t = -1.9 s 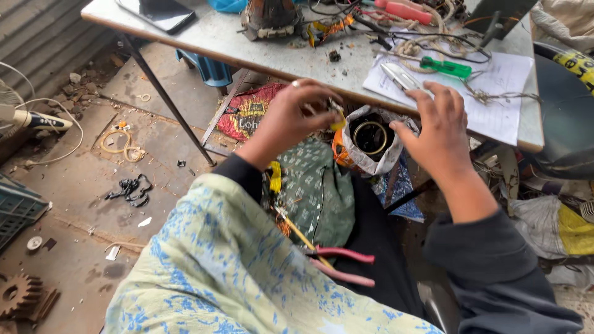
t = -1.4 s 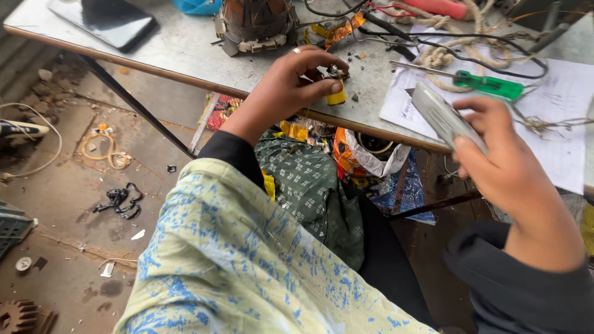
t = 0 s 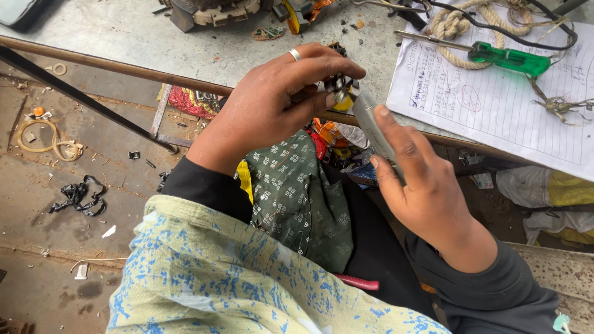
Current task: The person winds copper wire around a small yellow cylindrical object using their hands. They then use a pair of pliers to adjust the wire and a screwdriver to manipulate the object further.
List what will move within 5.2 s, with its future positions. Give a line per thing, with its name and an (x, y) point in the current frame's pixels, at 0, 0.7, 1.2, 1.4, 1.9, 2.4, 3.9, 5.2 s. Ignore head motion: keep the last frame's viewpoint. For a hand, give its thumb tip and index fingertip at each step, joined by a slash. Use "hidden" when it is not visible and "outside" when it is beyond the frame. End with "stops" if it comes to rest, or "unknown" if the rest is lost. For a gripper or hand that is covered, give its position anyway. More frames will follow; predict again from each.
small yellow-taped coil component: (342, 92) (354, 92) (352, 93) (353, 93) (352, 88) (360, 93) (365, 92) (353, 93)
gray utility knife: (379, 133) (376, 133) (372, 131) (372, 132) (359, 141) (382, 149) (383, 156) (369, 146)
left hand: (326, 100)/(357, 72) (339, 96)/(360, 78) (339, 95)/(360, 77) (342, 98)/(361, 79) (338, 95)/(363, 67) (337, 99)/(370, 79) (348, 99)/(373, 72) (342, 99)/(364, 69)
right hand: (374, 162)/(383, 113) (374, 158)/(388, 119) (373, 158)/(383, 124) (372, 157)/(381, 123) (362, 164)/(372, 132) (380, 162)/(400, 118) (375, 157)/(392, 113) (368, 162)/(377, 113)

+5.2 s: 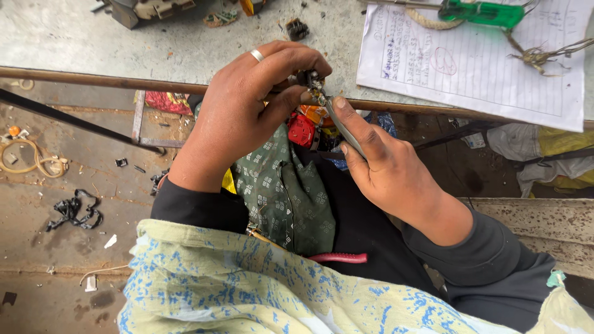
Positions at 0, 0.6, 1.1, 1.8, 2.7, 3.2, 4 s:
left hand: (304, 93)/(320, 61) (299, 91)/(312, 58) (297, 92)/(312, 65) (295, 90)/(310, 57) (296, 85)/(310, 57) (294, 84)/(309, 56) (294, 90)/(309, 56)
right hand: (343, 151)/(343, 103) (345, 151)/(350, 97) (344, 149)/(344, 98) (341, 147)/(333, 92) (341, 148)/(341, 92) (342, 146)/(343, 90) (341, 145)/(336, 90)

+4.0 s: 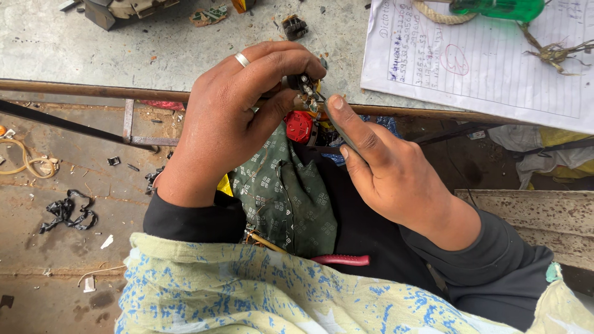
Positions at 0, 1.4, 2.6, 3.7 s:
small yellow-taped coil component: (309, 91) (284, 74) (289, 76) (289, 81)
gray utility knife: (345, 131) (327, 137) (334, 130) (321, 129)
left hand: (293, 99)/(309, 65) (283, 80)/(284, 39) (291, 86)/(294, 48) (288, 86)/(292, 51)
right hand: (343, 154)/(338, 100) (328, 157)/(319, 91) (325, 150)/(323, 90) (321, 150)/(316, 88)

